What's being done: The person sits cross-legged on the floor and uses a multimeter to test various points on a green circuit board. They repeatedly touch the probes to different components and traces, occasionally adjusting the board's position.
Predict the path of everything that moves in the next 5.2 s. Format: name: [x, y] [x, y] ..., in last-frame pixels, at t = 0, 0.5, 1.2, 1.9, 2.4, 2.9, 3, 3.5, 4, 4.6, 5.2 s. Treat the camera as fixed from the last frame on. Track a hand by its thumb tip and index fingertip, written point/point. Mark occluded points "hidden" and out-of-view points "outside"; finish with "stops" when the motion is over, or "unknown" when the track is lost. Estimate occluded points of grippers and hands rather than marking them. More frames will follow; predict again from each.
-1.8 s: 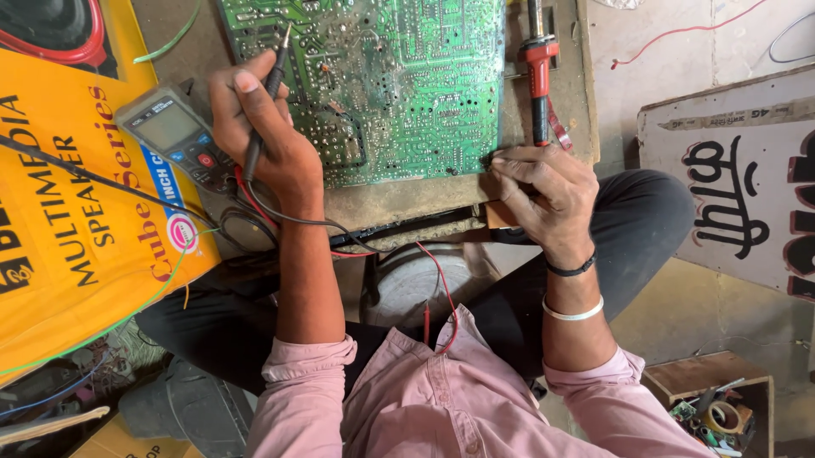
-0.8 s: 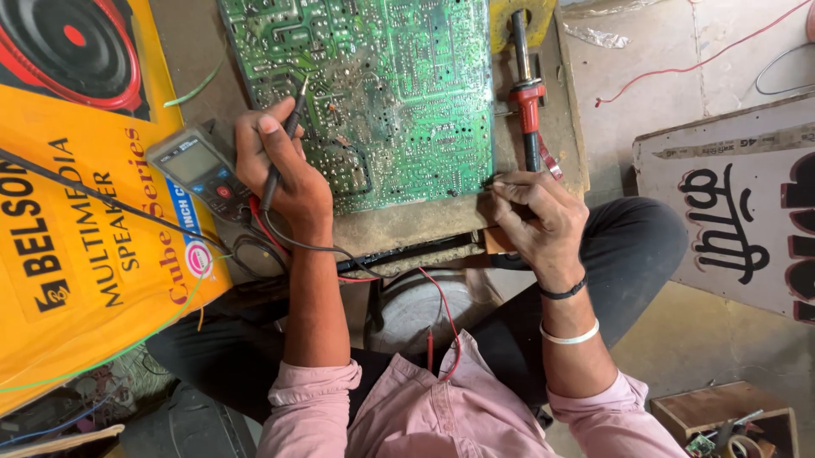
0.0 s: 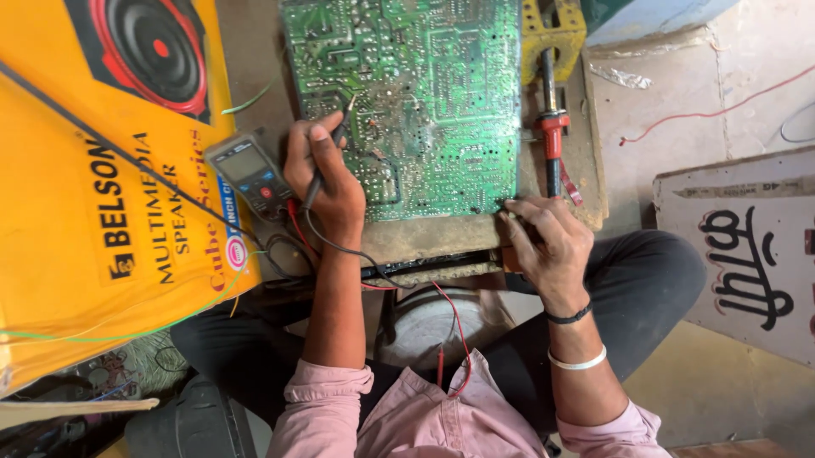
black multimeter probe: [327, 156] [326, 158] [331, 159] [331, 162] [327, 159] [327, 159] [322, 163] [325, 165] [325, 165] [324, 165] [318, 172]
left hand: [313, 127]/[339, 117] [316, 129]/[341, 119] [318, 130]/[344, 119] [319, 130]/[343, 120] [316, 130]/[343, 124] [315, 128]/[340, 118] [310, 131]/[336, 119] [313, 131]/[335, 121] [313, 136]/[340, 121] [313, 135]/[337, 121] [307, 143]/[326, 119]
right hand: [505, 215]/[516, 206] [506, 212]/[515, 207] [507, 213]/[513, 204] [520, 210]/[526, 200] [464, 153]/[470, 146] [418, 103]/[420, 98] [415, 105]/[415, 103] [408, 114]/[414, 119] [411, 112]/[417, 120] [427, 119]/[423, 116] [397, 208]/[400, 208]

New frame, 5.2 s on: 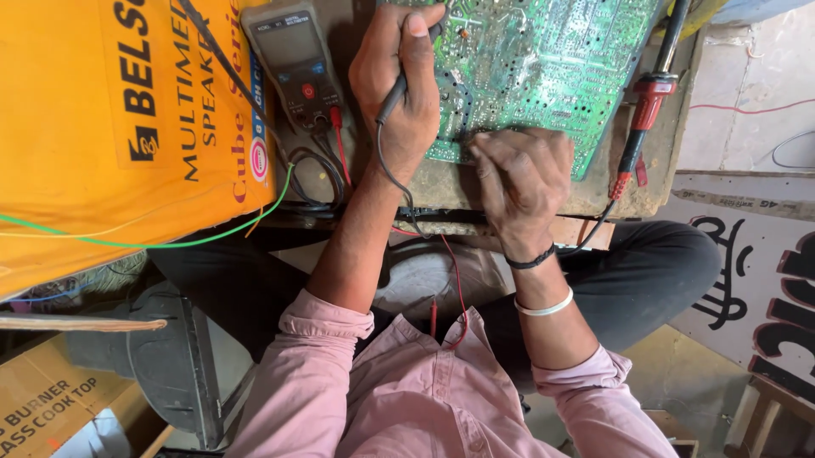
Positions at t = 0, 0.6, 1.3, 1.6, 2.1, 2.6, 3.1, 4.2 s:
black multimeter probe: [407, 73] [412, 74] [419, 65] [420, 64] [426, 61] [425, 66] stops
left hand: [413, 25]/outside [418, 23]/[439, 4] [423, 22]/[442, 11] [424, 21]/[444, 10] [434, 14]/[446, 13] [431, 19]/[446, 18] [427, 21]/[443, 21] [423, 21]/[442, 19]
right hand: [475, 143]/[485, 143] [526, 139]/[535, 140] [495, 158]/[506, 159] [498, 156]/[507, 157] [581, 110]/[596, 118] [554, 105]/[562, 103] [555, 104]/[563, 101] [542, 113]/[553, 105]

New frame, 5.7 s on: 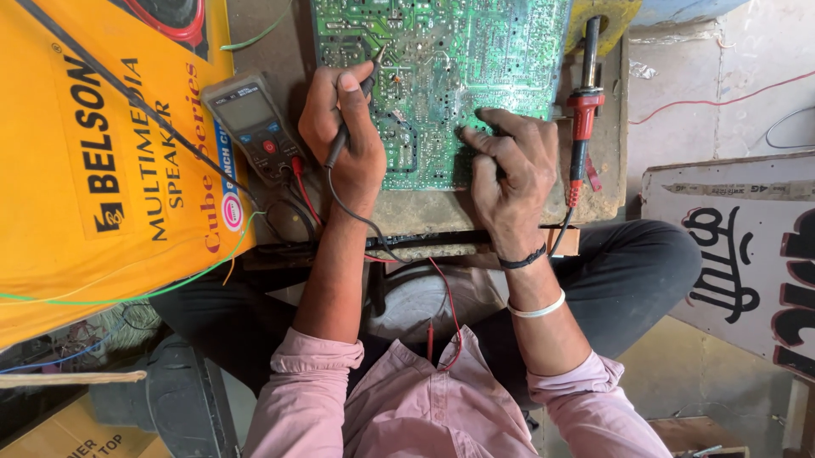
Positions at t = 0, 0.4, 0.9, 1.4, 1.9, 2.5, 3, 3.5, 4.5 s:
small white component: hidden [464, 134] [467, 130] [500, 131] [574, 129] [506, 164] [560, 137] [560, 138] [554, 114]
right hand: [487, 145]/[472, 137] [480, 142]/[489, 121] [456, 129]/[472, 122] [494, 124]/[501, 131] [569, 137]/[572, 115] [511, 181]/[509, 165] [565, 141]/[574, 131] [569, 147]/[580, 133] [549, 129]/[560, 125]

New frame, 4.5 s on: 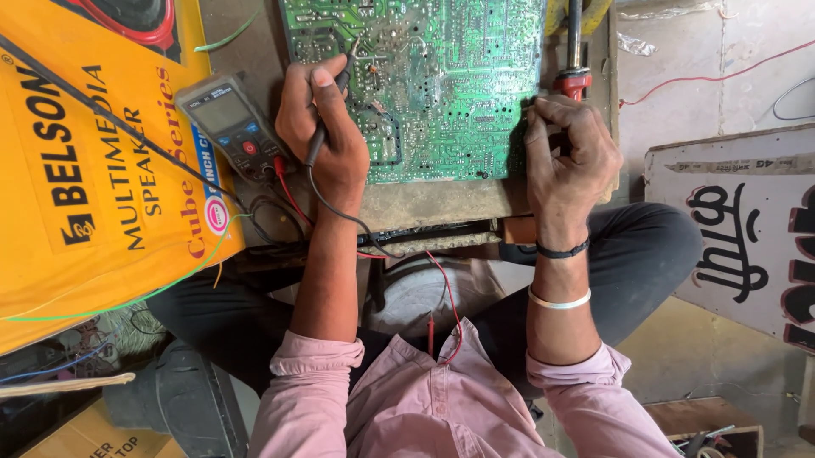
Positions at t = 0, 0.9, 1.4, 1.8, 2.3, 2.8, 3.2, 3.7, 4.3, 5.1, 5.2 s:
green circuit board: [416, 74] [416, 74] [416, 74] [416, 74] [416, 74] [416, 74] [416, 74] [416, 74] [416, 74] [428, 97] [428, 97]
small white component: [539, 99] [580, 105] [603, 108] [598, 125] [539, 178] [536, 176] [537, 174] [532, 177] stops
right hand: [535, 115]/[546, 110] [528, 116]/[536, 114] [609, 111]/[621, 103] [603, 128]/[619, 124] [539, 185]/[553, 181] [541, 183]/[551, 176] [542, 189]/[544, 177] [539, 183]/[556, 165] [529, 180]/[538, 166] stops

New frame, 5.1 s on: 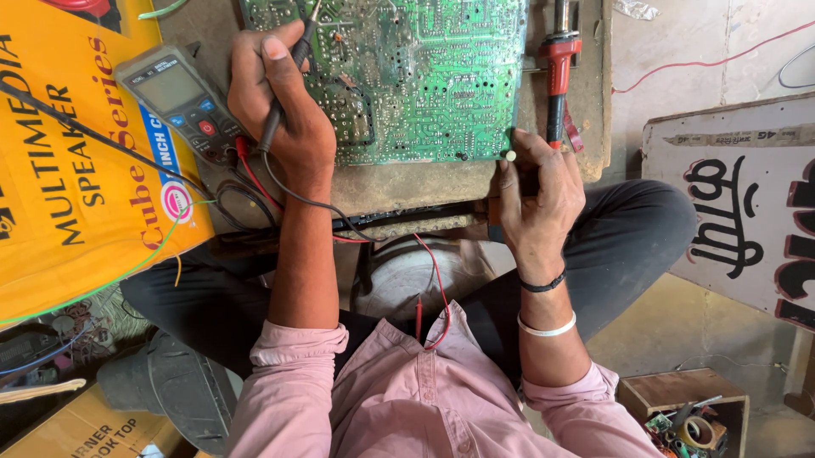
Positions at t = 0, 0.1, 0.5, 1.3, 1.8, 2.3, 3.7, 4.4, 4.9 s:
black multimeter probe: [287, 84] [286, 83] [283, 84] [287, 81] [286, 80] [287, 81] [309, 86] [292, 66] [290, 69]
green circuit board: [392, 64] [393, 63] [397, 67] [398, 67] [394, 60] [404, 28] stops
small white component: [511, 155] [510, 158] [506, 177] [498, 180] [508, 177] [509, 176] [514, 181] [499, 178] [499, 181]
left hand: [268, 54]/[297, 33] [267, 53]/[298, 34] [266, 51]/[296, 32] [267, 49]/[296, 34] [267, 48]/[297, 31] [267, 42]/[298, 30] [307, 30]/[327, 17] [279, 21]/[306, 12] [278, 21]/[305, 11]
right hand: [508, 161]/[522, 138] [508, 160]/[525, 135] [510, 174]/[533, 144] [499, 188]/[523, 151] [500, 176]/[513, 168] [501, 171]/[516, 170] [509, 184]/[525, 178] [493, 180]/[506, 174] [496, 182]/[508, 179]

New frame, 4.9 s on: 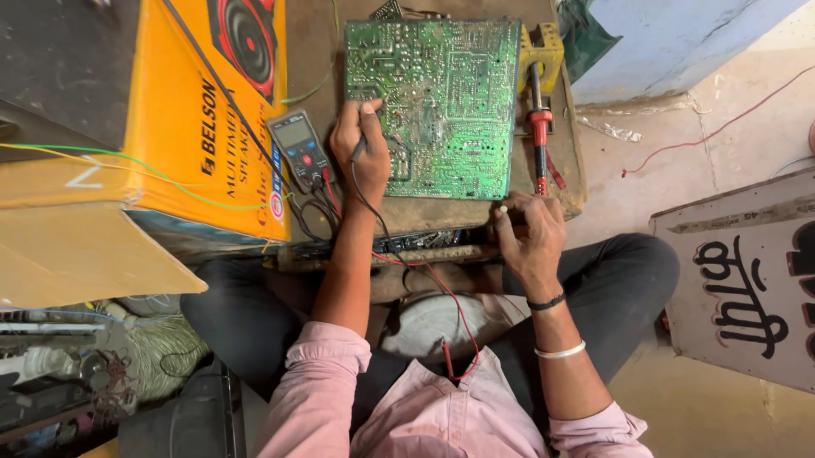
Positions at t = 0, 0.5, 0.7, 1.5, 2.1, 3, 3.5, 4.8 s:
small white component: [503, 209] [506, 220] [501, 219] [538, 259] hidden hidden hidden hidden
left hand: [363, 105]/[377, 103] [363, 105]/[375, 103] [364, 103]/[375, 102] [368, 108]/[380, 102] [365, 109]/[374, 108] [381, 103]/[390, 105] [359, 106]/[369, 104] [367, 102]/[376, 103]
right hand: [501, 210]/[509, 206] [503, 220]/[511, 216] [501, 220]/[508, 217] [534, 260]/[544, 259] [500, 315]/[504, 303] [457, 259]/[462, 254] [450, 272]/[463, 262] [465, 266]/[476, 244]

